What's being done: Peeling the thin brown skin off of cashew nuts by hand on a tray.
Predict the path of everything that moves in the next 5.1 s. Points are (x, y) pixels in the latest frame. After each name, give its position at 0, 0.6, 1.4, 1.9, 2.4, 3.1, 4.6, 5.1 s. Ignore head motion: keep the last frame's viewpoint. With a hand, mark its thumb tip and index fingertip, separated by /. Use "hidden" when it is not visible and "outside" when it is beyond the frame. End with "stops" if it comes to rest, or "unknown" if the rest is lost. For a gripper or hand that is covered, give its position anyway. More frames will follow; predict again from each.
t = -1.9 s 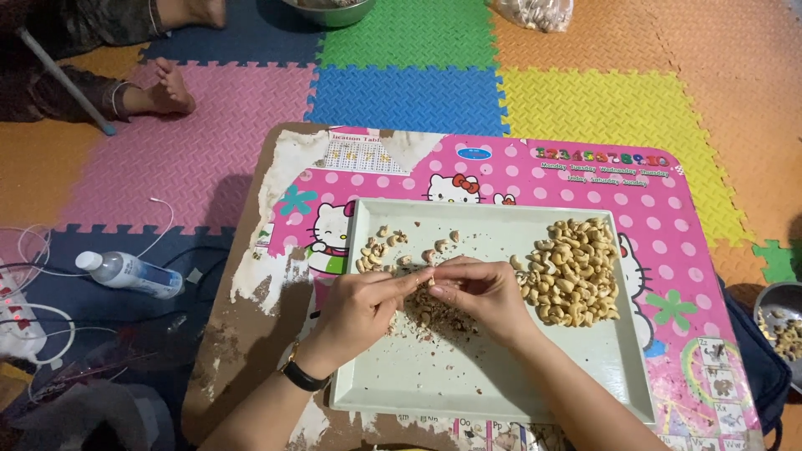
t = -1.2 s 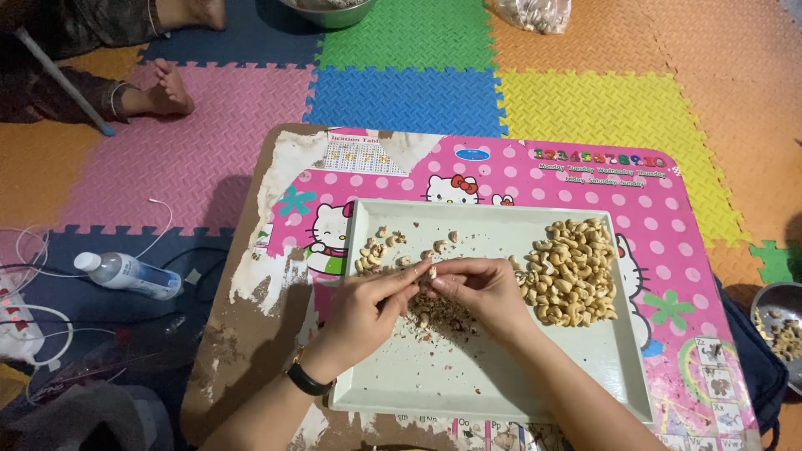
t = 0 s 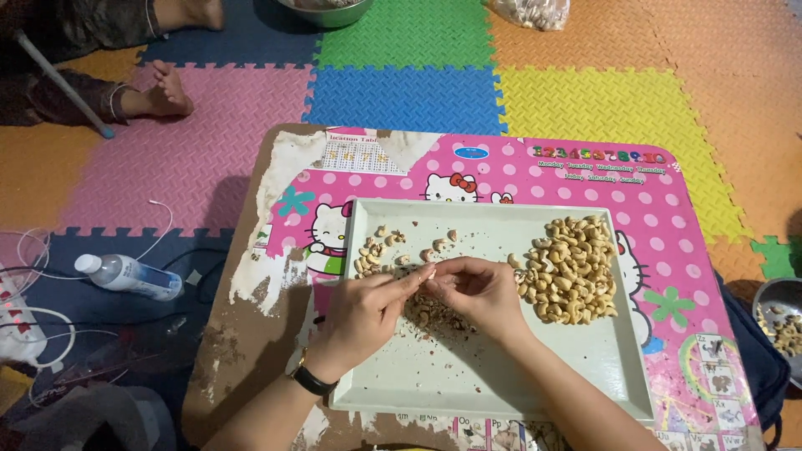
right hand: (430, 290)/(434, 273) (427, 287)/(426, 270) (437, 282)/(433, 267) (439, 275)/(436, 263) stops

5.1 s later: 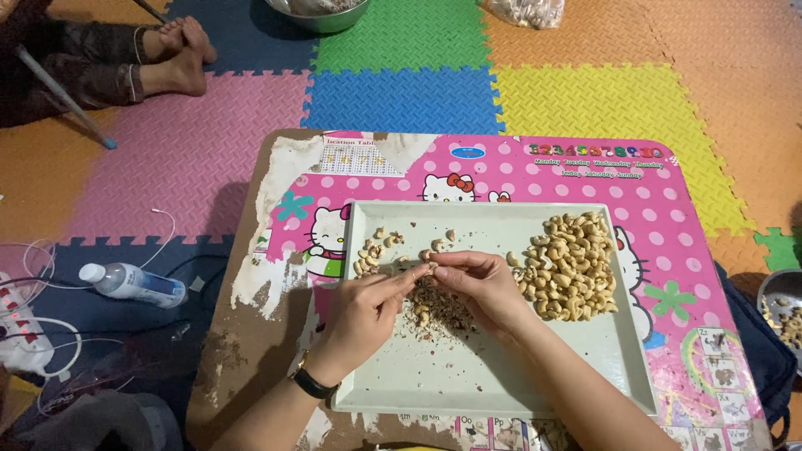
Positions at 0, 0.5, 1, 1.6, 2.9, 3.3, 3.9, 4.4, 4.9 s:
cashew nut: (432, 267) (433, 266) (432, 267) (433, 267) (429, 266) (430, 271) (433, 277) (433, 284) (430, 284)
left hand: (398, 289)/(426, 267) (399, 288)/(424, 266) (395, 291)/(417, 264) (398, 296)/(428, 264) (396, 290)/(420, 260) (400, 286)/(408, 268) (408, 296)/(429, 260) (405, 295)/(435, 268) (399, 297)/(432, 272)

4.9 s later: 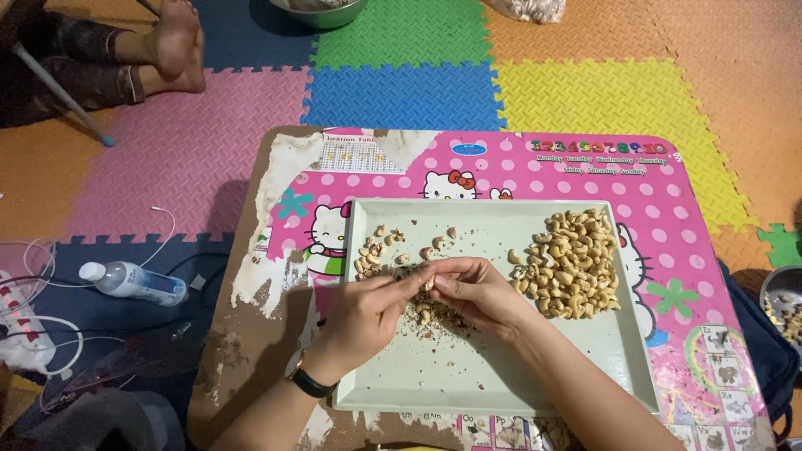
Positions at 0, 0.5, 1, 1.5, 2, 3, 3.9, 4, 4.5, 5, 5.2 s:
left hand: (397, 297)/(429, 272) (403, 291)/(422, 256) (404, 289)/(424, 255) (406, 290)/(428, 252) (406, 288)/(428, 249) (401, 285)/(403, 273) (406, 286)/(405, 318) (407, 286)/(405, 316) (407, 285)/(407, 279) stops

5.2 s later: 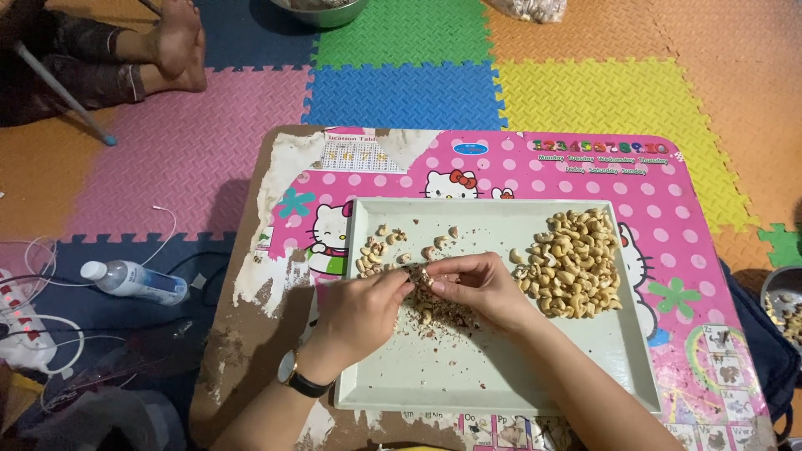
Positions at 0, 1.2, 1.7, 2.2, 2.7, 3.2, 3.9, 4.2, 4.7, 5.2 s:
left hand: (407, 283)/(407, 279) (410, 284)/(411, 284) (413, 291)/(406, 328) (408, 292)/(424, 250) (409, 292)/(431, 257) (398, 288)/(431, 254) (400, 279)/(428, 259) (404, 280)/(422, 254) (407, 288)/(417, 263) (407, 287)/(414, 268)

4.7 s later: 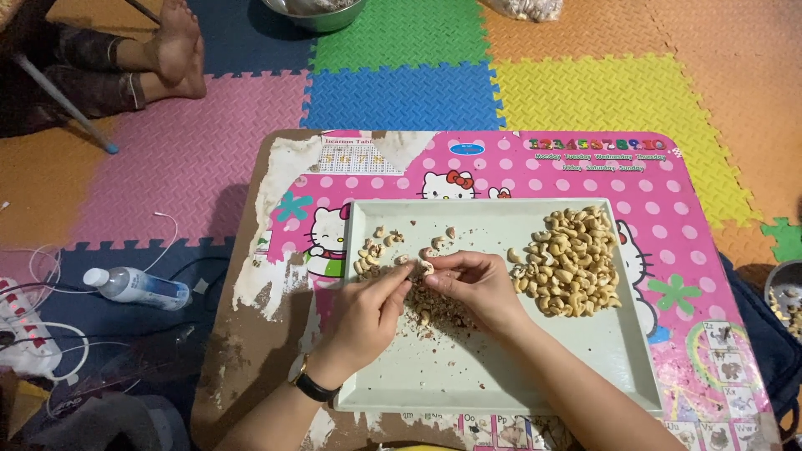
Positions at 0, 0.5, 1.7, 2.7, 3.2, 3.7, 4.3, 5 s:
left hand: (403, 289)/(414, 263) (404, 288)/(410, 268) (405, 287)/(412, 271) (406, 292)/(417, 281) (404, 288)/(411, 271) (407, 292)/(415, 276) (406, 290)/(412, 272) (400, 292)/(420, 255)
right hand: (435, 284)/(431, 268) (434, 286)/(433, 273) (432, 288)/(430, 277) (432, 292)/(431, 283) (431, 290)/(430, 280) (430, 293)/(430, 283) (429, 294)/(434, 286) (437, 279)/(428, 265)

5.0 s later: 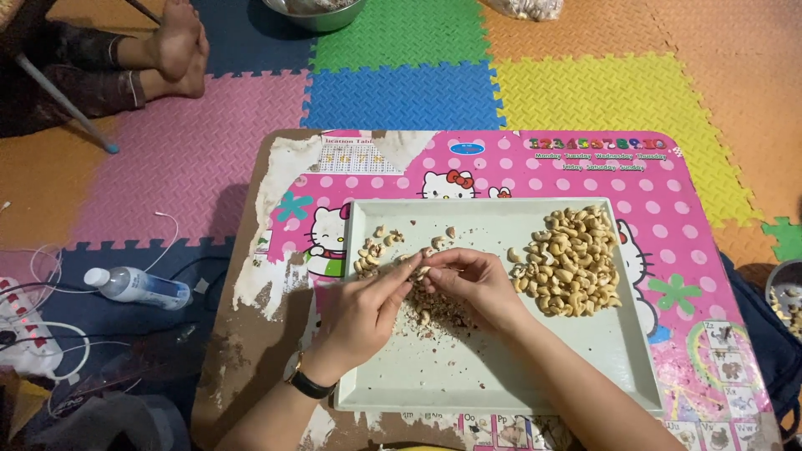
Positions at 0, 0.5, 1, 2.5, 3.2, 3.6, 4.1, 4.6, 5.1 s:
left hand: (400, 291)/(419, 254) (398, 291)/(426, 259) (397, 291)/(429, 267) (412, 288)/(429, 274) (407, 291)/(425, 274) (403, 286)/(425, 273) (402, 282)/(426, 255) stops

